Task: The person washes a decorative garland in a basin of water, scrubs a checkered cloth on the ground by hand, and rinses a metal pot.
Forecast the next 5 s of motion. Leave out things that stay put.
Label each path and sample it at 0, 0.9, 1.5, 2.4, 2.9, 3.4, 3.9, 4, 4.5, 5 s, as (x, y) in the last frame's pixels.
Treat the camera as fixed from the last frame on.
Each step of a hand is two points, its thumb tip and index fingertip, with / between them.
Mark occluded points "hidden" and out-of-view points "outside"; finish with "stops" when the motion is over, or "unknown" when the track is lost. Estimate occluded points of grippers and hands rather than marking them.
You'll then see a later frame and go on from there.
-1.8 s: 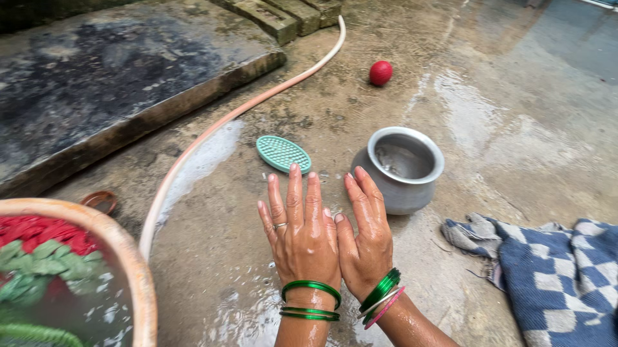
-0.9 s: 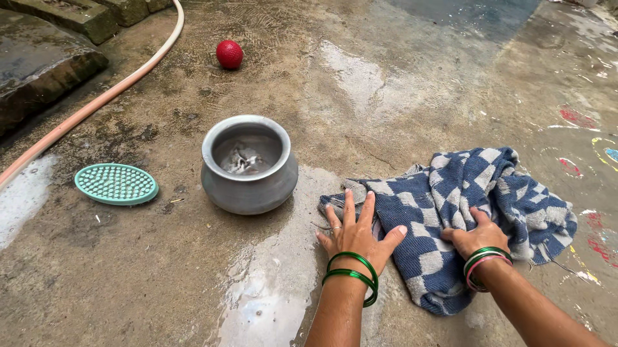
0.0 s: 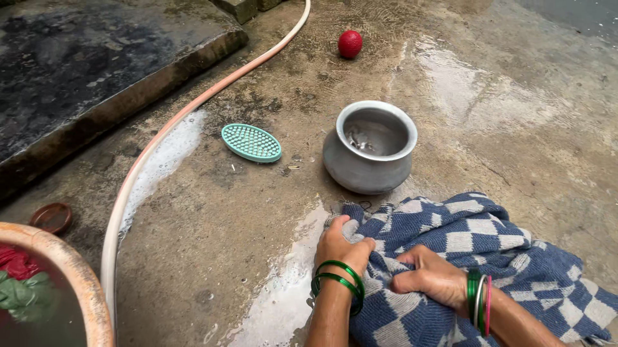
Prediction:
blue and grey checkered cloth: (459, 270) (261, 297) (181, 308) (172, 298) (208, 265) (211, 264) (186, 272) stops
left hand: (373, 242)/(345, 215) (224, 294)/(150, 292) (190, 306)/(111, 316) (190, 293)/(145, 254) (191, 260)/(158, 266) (202, 278)/(167, 276) outside/(4, 337) outside/(15, 344) (34, 341)/(25, 327) (43, 326)/(36, 319)
right hand: (395, 290)/(396, 286) (318, 258)/(338, 217) (196, 244)/(209, 222) (212, 248)/(231, 241) (240, 193)/(257, 200) (230, 207)/(252, 203) outside outside outside/(23, 332) (33, 338)/(30, 323)

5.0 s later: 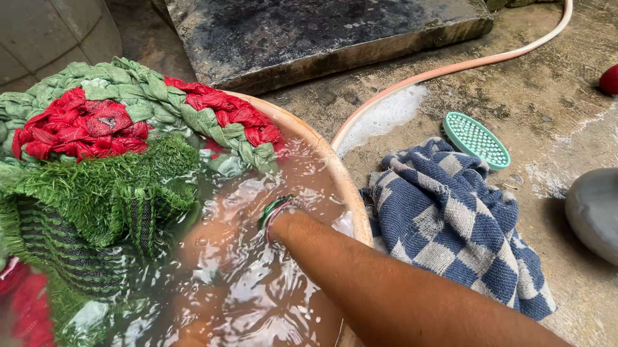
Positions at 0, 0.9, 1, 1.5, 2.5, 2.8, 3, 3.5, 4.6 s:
green striped mat: (97, 222) (124, 231) stops
left hand: (244, 212)/(238, 203) (226, 212)/(246, 199) (232, 210)/(249, 192) (439, 176)/(445, 162) (201, 213)/(214, 201) (219, 216)/(233, 204) (221, 211)/(236, 198) (467, 188)/(464, 185) (216, 216)/(231, 204)
right hand: (230, 217)/(229, 204) (287, 191)/(259, 195) (297, 195)/(273, 195) (468, 180)/(453, 167) (238, 184)/(230, 190) (252, 183)/(235, 183) (258, 184)/(236, 183) (469, 182)/(450, 171) (255, 189)/(232, 196)

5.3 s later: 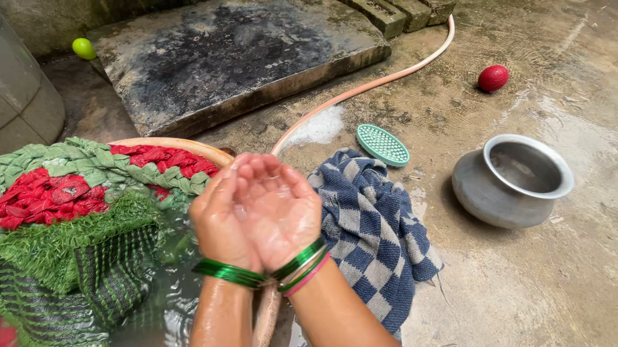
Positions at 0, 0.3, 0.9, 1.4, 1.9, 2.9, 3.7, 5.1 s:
green striped mat: (82, 265) (82, 265) (82, 265) (82, 265) (82, 265) (82, 265) (82, 265) (63, 280)
left hand: (230, 178)/(244, 162) (369, 188)/(351, 173) (150, 246)/(173, 224) (166, 246)/(186, 231) (182, 185)/(210, 165) (154, 250)/(176, 235) (341, 183)/(346, 175) (151, 268)/(100, 247)
right hand: (286, 172)/(273, 168) (389, 189)/(374, 184) (205, 205)/(190, 211) (201, 217)/(177, 219) (264, 176)/(245, 165) (193, 225)/(180, 232) (359, 169)/(347, 163) (39, 323)/(36, 263)

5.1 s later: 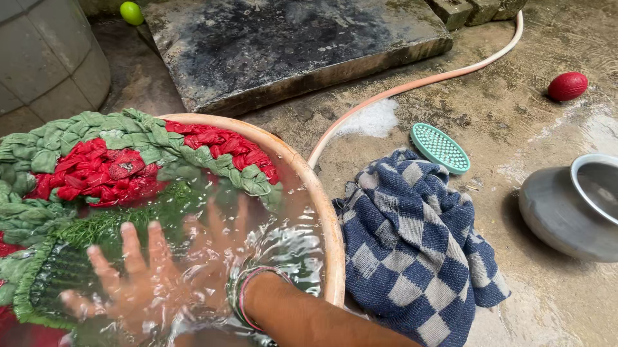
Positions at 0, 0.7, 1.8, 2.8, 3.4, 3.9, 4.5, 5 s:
round metal pot: (576, 208) (576, 208) (576, 208) (576, 208) (576, 208) (576, 208) (566, 195) outside
green striped mat: (111, 255) (125, 267) (262, 252) stops
left hand: (193, 253)/(147, 226) (196, 255)/(161, 228) (376, 229)/(335, 193) (456, 301)/(374, 226) (457, 288)/(376, 221) (455, 298)/(376, 228) (449, 292)/(373, 218) (428, 275)/(381, 227)
right hand: (86, 295)/(89, 236) (218, 256)/(221, 232) (391, 203)/(392, 184) (430, 229)/(459, 192) (349, 172)/(352, 139) (486, 155)/(536, 132) (560, 186)/(552, 164) outside

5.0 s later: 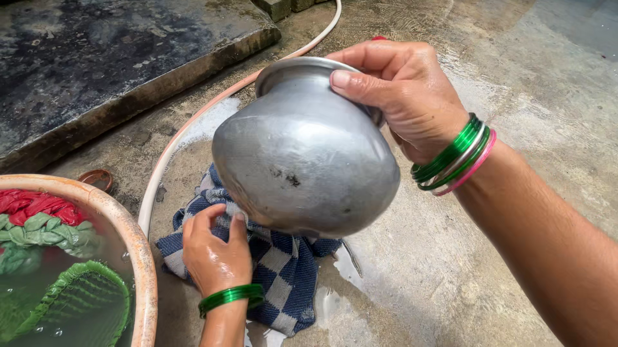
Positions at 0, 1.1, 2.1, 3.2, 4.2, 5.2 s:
blue and grey checkered cloth: (266, 258) (266, 258) (266, 258) (222, 221) (228, 228) (240, 224)
round metal pot: (306, 154) (373, 133) (412, 169) (400, 175) stops
left hand: (274, 260)/(225, 230) (312, 237)/(279, 202) (279, 226)/(219, 203) (247, 229)/(234, 228) (247, 224)/(235, 224) (215, 225)/(187, 222)
right hand: (335, 82)/(323, 67) (422, 115)/(406, 115) (385, 185)/(402, 153) (240, 198)/(232, 172) (243, 182)/(255, 182) (249, 193)/(257, 192)

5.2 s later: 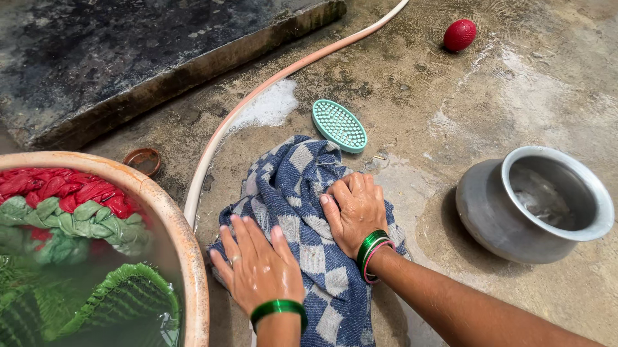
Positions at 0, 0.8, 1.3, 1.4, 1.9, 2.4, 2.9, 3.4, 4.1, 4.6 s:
blue and grey checkered cloth: (304, 231) (295, 230) (302, 227) (297, 227) (301, 227) (303, 222) (291, 220) (300, 229) (300, 224) (301, 233)
left hand: (277, 229)/(243, 219) (309, 258)/(268, 241) (313, 202)/(274, 193) (342, 234)/(298, 215) (271, 165)/(237, 163) (280, 145)/(239, 148) (341, 219)/(301, 191) (290, 189)/(256, 179) (313, 224)/(274, 205) (255, 189)/(218, 180)

